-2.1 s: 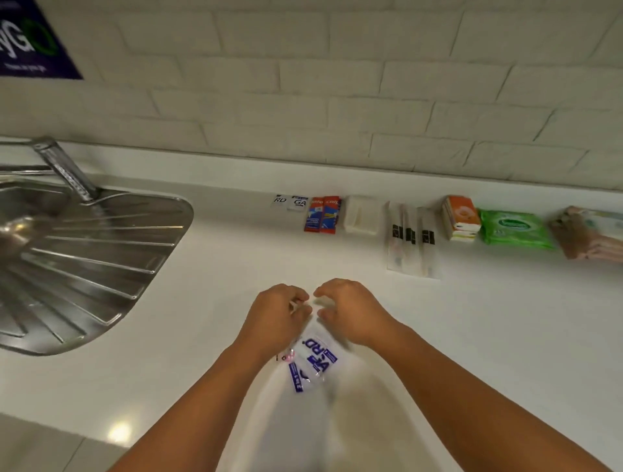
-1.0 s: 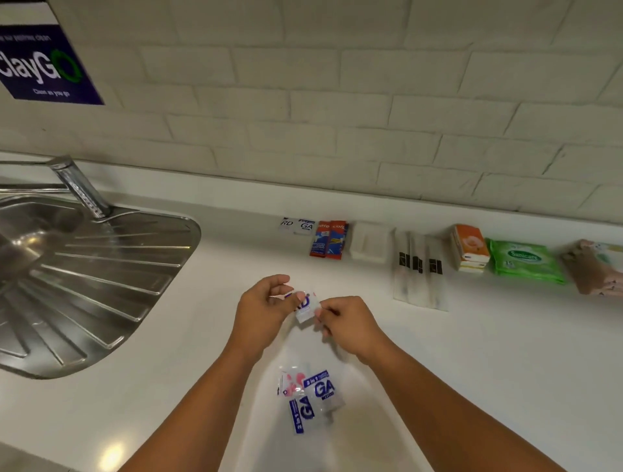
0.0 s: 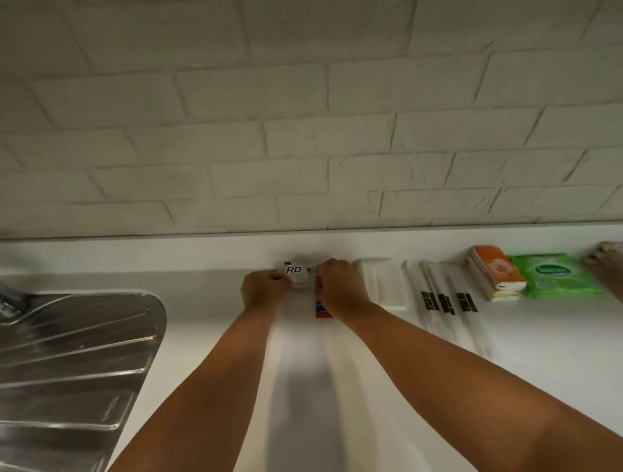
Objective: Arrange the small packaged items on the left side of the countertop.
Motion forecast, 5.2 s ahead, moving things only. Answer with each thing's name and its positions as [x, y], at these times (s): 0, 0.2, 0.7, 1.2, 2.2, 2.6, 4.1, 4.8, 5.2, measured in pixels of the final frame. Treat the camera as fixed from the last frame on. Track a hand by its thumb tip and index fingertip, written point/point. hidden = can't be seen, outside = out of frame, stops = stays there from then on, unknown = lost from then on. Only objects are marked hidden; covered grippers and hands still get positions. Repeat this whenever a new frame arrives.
white sachet with blue GA lettering: hidden hidden hidden hidden outside outside [277, 275] stops
left hand: [295, 281]/[294, 281] [293, 279]/[292, 277] [286, 281]/[288, 286] [297, 305]/[301, 296] outside outside [267, 276]/[264, 279] [266, 283]/[268, 283] [306, 377]/[303, 364]
right hand: [324, 278]/[321, 280] [314, 277]/[310, 271] [307, 276]/[307, 273] [318, 315]/[316, 309] outside outside [286, 278]/[292, 275] [289, 294]/[290, 285] [332, 397]/[325, 369]

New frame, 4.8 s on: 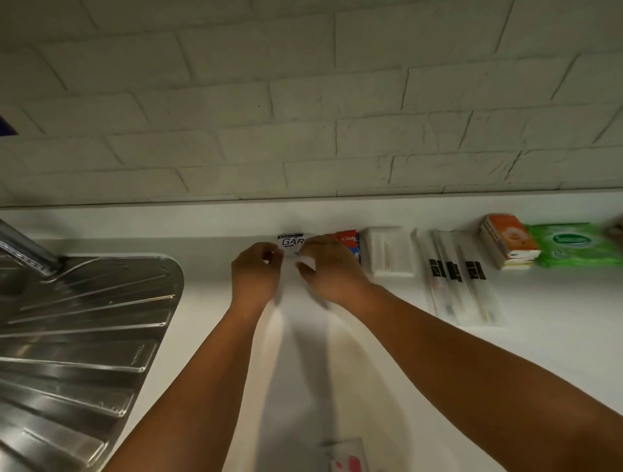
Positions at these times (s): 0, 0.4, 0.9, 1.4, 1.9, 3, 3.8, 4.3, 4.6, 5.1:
white sachet with blue GA lettering: outside outside outside outside [337, 373] [286, 242] stops
left hand: [275, 250]/[277, 250] [310, 336]/[309, 324] outside outside [337, 376]/[326, 363] [280, 243]/[277, 248] [284, 260]/[283, 258] [323, 388]/[325, 371] outside/[322, 424] outside/[343, 464]
right hand: [298, 261]/[300, 252] [336, 355]/[330, 330] outside/[370, 452] outside [357, 376]/[352, 389] [294, 254]/[300, 237] [299, 266]/[300, 252] [348, 397]/[337, 367] [360, 469]/[348, 415] [356, 464]/[352, 449]

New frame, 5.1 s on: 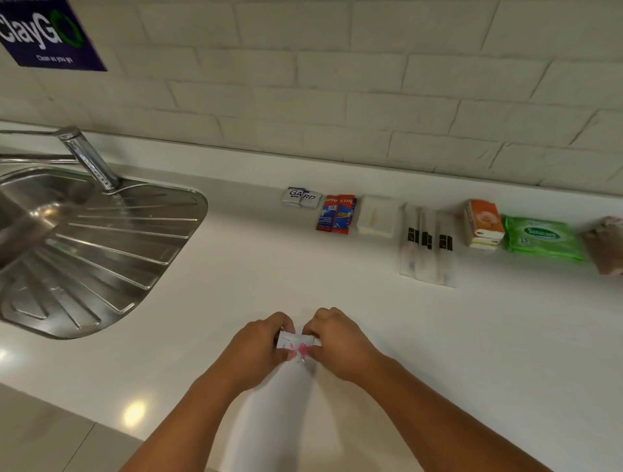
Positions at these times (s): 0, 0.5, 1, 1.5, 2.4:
white and pink sachet: [298, 346] [308, 273] [306, 206] [309, 197] [308, 198]
left hand: [296, 354]/[291, 339] [293, 275]/[294, 268] [290, 219]/[295, 216] [300, 197]/[299, 206] [293, 201]/[288, 193]
right hand: [302, 343]/[303, 338] [318, 279]/[312, 290] [311, 215]/[306, 215] [318, 205]/[324, 193] [309, 199]/[312, 195]

